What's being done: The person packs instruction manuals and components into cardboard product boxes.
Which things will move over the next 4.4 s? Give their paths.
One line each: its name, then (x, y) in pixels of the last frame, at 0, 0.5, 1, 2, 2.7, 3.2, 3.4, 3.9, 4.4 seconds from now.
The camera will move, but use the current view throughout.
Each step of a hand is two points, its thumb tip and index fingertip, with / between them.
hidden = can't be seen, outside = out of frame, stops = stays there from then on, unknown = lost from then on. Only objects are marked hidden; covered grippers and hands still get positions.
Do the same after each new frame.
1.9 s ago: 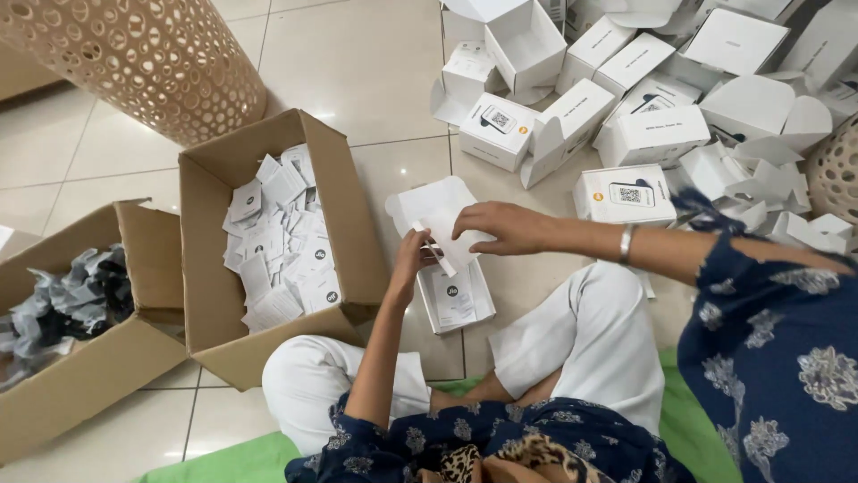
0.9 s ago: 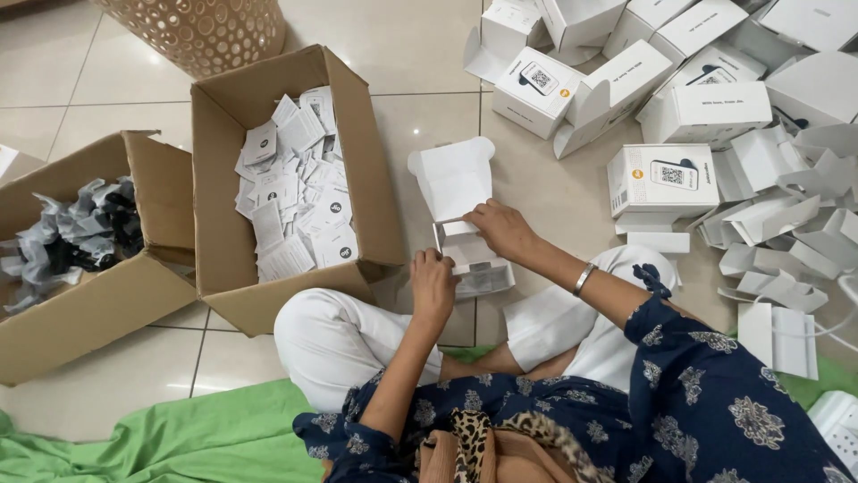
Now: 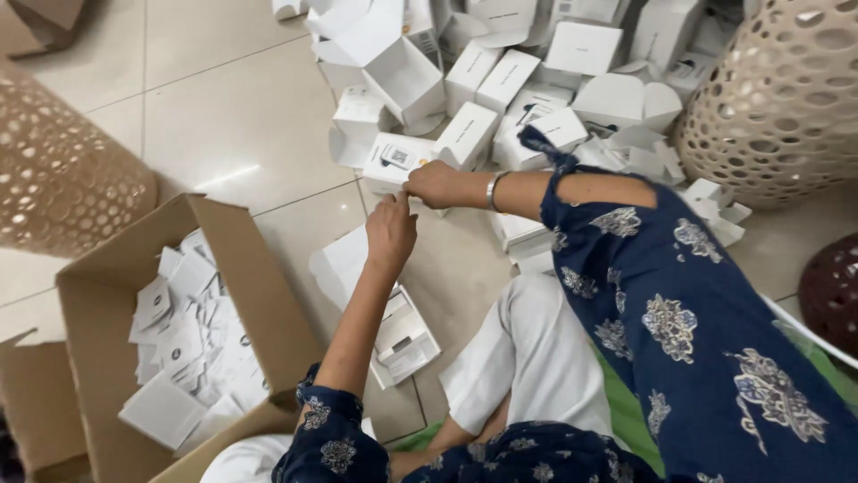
white product box: (520, 231) (520, 231) (520, 231) (520, 231) (520, 231) (520, 231) (520, 231) (520, 231) (463, 205)
white power strip: (750, 394) (750, 394) (764, 412) outside stops
bunch of white cardboard inserts: (670, 181) (670, 181) (670, 181) (670, 181) (670, 181) (670, 181) (670, 181) (670, 181) (564, 219)
left hand: (413, 217)/(406, 196) (616, 221)/(620, 194) (652, 329)/(723, 293) (725, 281)/(721, 258) outside outside outside (642, 255)/(689, 200) (497, 253)/(541, 220)
right hand: (425, 198)/(415, 194) (665, 253)/(680, 253) (720, 393)/(761, 346) (830, 408)/(841, 380) unknown

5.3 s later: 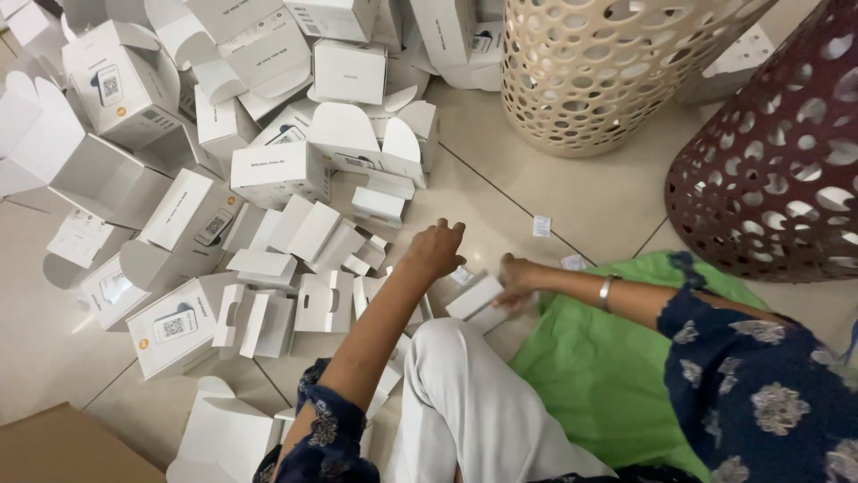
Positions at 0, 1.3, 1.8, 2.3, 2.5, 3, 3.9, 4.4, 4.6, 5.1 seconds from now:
white product box: (255, 449) (255, 449) (255, 449) (255, 449) (255, 449) (255, 449) outside outside outside outside
left hand: (461, 263)/(455, 235) outside outside/(74, 468) (225, 482)/(224, 460) (273, 463)/(270, 442) outside/(259, 479) outside outside/(228, 482) outside outside/(213, 478)

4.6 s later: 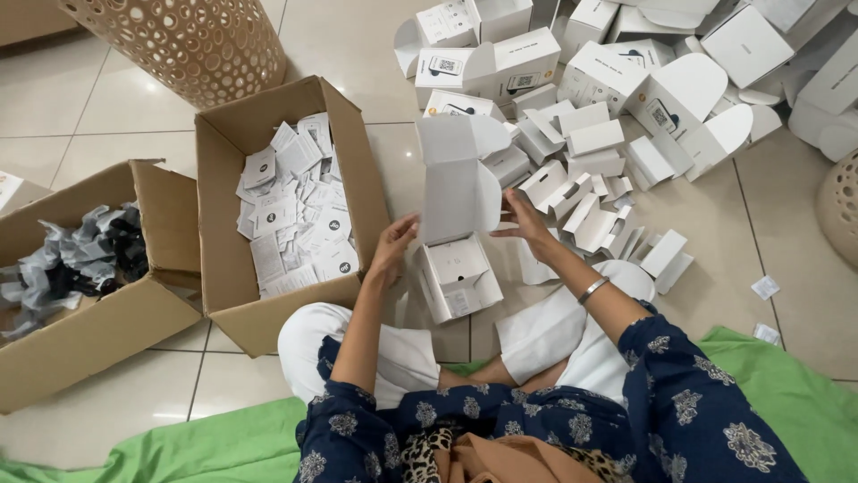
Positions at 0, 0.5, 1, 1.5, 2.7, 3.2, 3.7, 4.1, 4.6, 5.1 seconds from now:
white product box: (459, 275) (458, 251) (461, 246) (461, 250) (455, 209) (416, 206) (394, 245) outside (428, 2) (428, 2)
white product box: (461, 110) (461, 110) (461, 110) (461, 110) (461, 110) (461, 110) (461, 110) (461, 110) (473, 137) (456, 230)
brown carton of manuals: (292, 215) (292, 215) (292, 215) (292, 215) (292, 215) (284, 199) (256, 209) (259, 201) (256, 210) (272, 203)
left hand: (413, 228)/(418, 219) (417, 216)/(421, 206) (415, 204)/(436, 203) (443, 250)/(422, 237) (438, 219)/(428, 207) (355, 182)/(351, 143) (331, 197)/(310, 152) (328, 190)/(306, 145) (326, 195)/(306, 149) (345, 197)/(327, 154)
right hand: (510, 189)/(493, 198) (499, 195)/(484, 194) (508, 188)/(482, 199) (477, 242)/(487, 227) (473, 219)/(483, 188) (435, 248)/(400, 224) (408, 299)/(376, 291) (389, 84)/(370, 56) (427, 148)/(449, 110) (412, 248)/(412, 203)

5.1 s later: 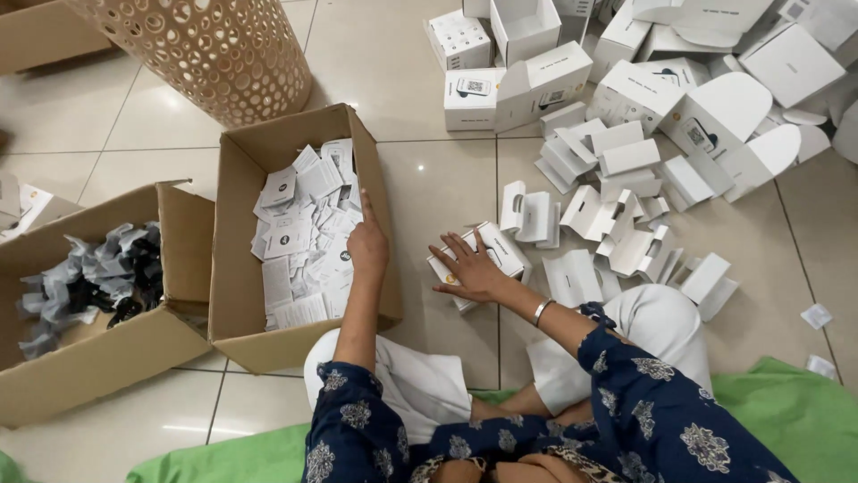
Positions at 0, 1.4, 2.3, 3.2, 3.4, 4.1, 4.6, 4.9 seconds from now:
white product box: (480, 266) (460, 265) (484, 268) (488, 286) stops
white Jio instruction manual: hidden hidden hidden hidden hidden (341, 260) (304, 223) (336, 208)
left hand: (372, 231)/(356, 191) (458, 294)/(450, 249) (468, 267)/(470, 247) (409, 199)/(394, 186) (336, 221)/(330, 208) (354, 280)/(333, 262) (289, 231)/(299, 233) (327, 258)/(327, 249)
right hand: (436, 281)/(436, 237) (503, 250)/(490, 257) (521, 258)/(517, 258) (490, 334)/(491, 320) (436, 290)/(435, 284) (355, 271)/(353, 269) (324, 238)/(339, 230) (352, 223)/(358, 228)

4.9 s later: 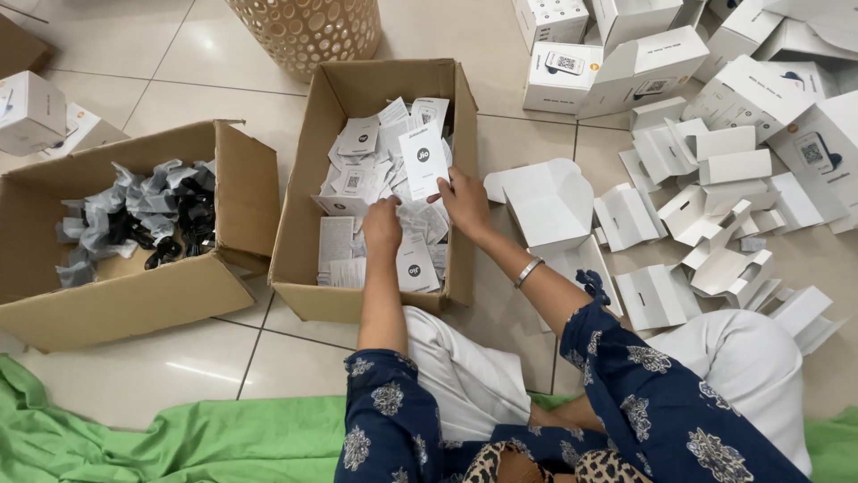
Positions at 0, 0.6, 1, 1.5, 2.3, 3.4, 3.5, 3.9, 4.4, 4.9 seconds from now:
left hand: (392, 211)/(394, 201) (404, 231)/(400, 221) (380, 175)/(376, 172) (397, 223)/(389, 212) (399, 223)/(388, 202) (432, 209)/(416, 165) (429, 197)/(422, 169) (364, 168)/(361, 181) (353, 187)/(346, 184) (380, 196)/(340, 183)

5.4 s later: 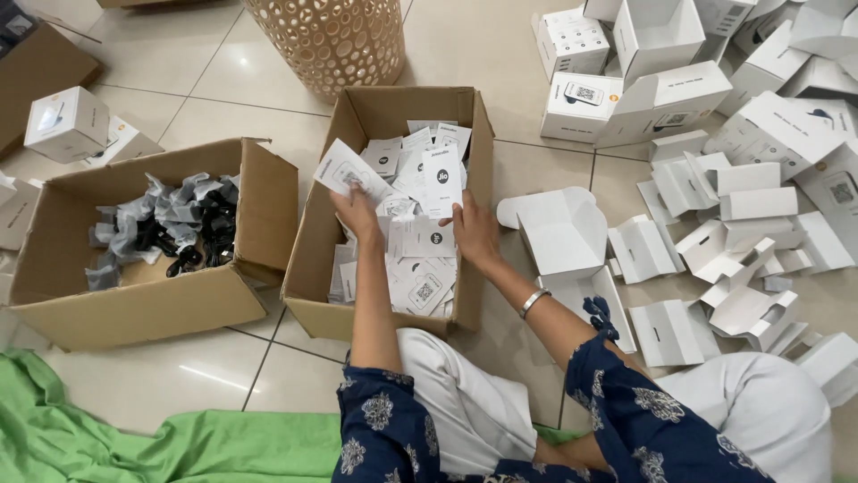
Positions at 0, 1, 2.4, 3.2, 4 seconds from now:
white Jio instruction manual: (442, 180) (440, 173) (606, 323) hidden hidden
white QR code leaflet: (351, 176) (443, 182) (616, 321) (583, 304) (588, 329)
folded white cardboard insert: (643, 247) (643, 247) (643, 247) (645, 240) (598, 268)
left hand: (360, 184)/(353, 181) (396, 194)/(389, 177) (592, 297)/(586, 282) (610, 322)/(584, 288) (572, 277)/(547, 242)
right hand: (453, 202)/(457, 198) (458, 209)/(470, 197) (631, 318)/(647, 296) (662, 267)/(665, 262) (642, 281)/(644, 266)

